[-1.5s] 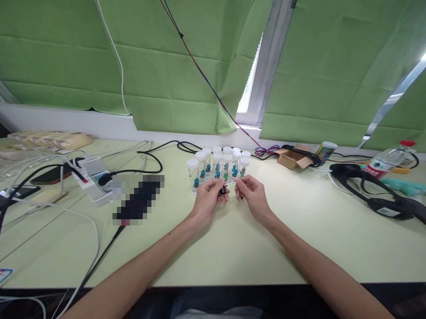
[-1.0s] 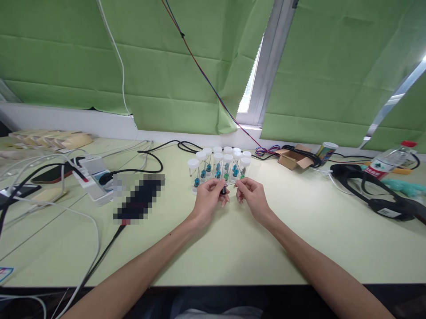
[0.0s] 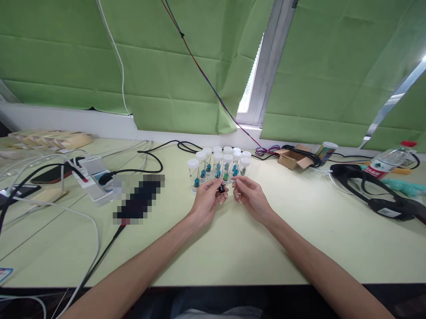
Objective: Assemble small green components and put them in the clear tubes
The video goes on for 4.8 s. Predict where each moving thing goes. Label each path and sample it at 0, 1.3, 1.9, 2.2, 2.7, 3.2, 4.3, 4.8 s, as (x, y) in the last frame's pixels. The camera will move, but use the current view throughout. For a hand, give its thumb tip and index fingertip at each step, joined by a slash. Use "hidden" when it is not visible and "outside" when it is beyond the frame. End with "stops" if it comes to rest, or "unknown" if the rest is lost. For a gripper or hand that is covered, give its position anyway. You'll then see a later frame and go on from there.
right hand: (238, 181)/(233, 180) (243, 176)/(238, 187) (240, 177)/(238, 186) (239, 178)/(238, 184) (236, 181)/(235, 179) (236, 182)/(236, 185) (235, 182)/(237, 189) (239, 179)/(234, 181)

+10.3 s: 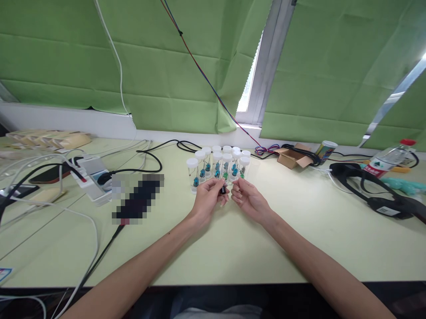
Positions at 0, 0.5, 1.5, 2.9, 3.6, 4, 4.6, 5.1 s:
right hand: (239, 178)/(236, 184) (240, 176)/(237, 186) (239, 178)/(238, 185) (237, 178)/(241, 192) (237, 178)/(242, 193) (237, 178)/(243, 193) (239, 177)/(241, 191) (240, 177)/(241, 190)

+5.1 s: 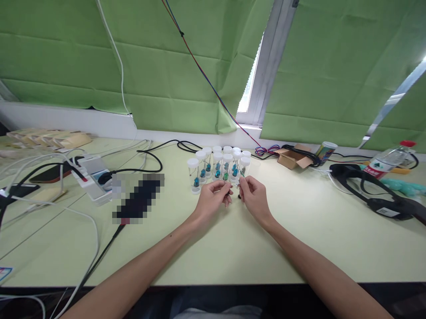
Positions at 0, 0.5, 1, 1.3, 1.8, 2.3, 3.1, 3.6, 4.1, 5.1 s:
thin metal rod: (235, 185) (234, 186) (234, 190) (232, 197) (231, 202) stops
small black screw cap: (240, 197) (240, 197) (240, 197) (240, 197) (240, 197) (240, 196) (238, 197) (237, 191) (228, 188) (228, 190)
left hand: (233, 182)/(234, 191) (230, 180)/(229, 190) (235, 186)/(234, 193) (236, 188)/(232, 190) (234, 186)/(230, 191) (231, 182)/(230, 187) (230, 182)/(228, 187) stops
right hand: (240, 178)/(241, 190) (238, 180)/(240, 190) (234, 190)/(236, 200) (234, 191)/(234, 197) (241, 187)/(241, 192) (240, 193)/(241, 196) (239, 196)/(242, 198) (237, 189)/(239, 191) (227, 190)/(227, 192) (225, 193)/(227, 200)

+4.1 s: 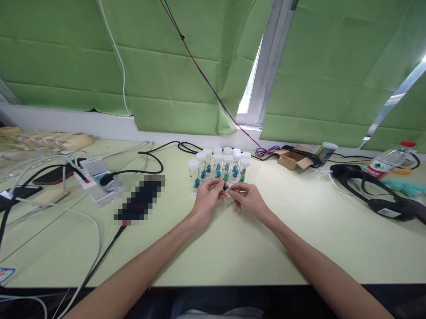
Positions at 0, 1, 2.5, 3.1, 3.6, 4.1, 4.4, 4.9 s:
right hand: (228, 191)/(228, 193) (225, 194)/(228, 200) (236, 179)/(236, 189) (231, 186)/(234, 189) (234, 182)/(235, 191) (235, 180)/(237, 198) (237, 178)/(238, 202) (231, 187)/(234, 187)

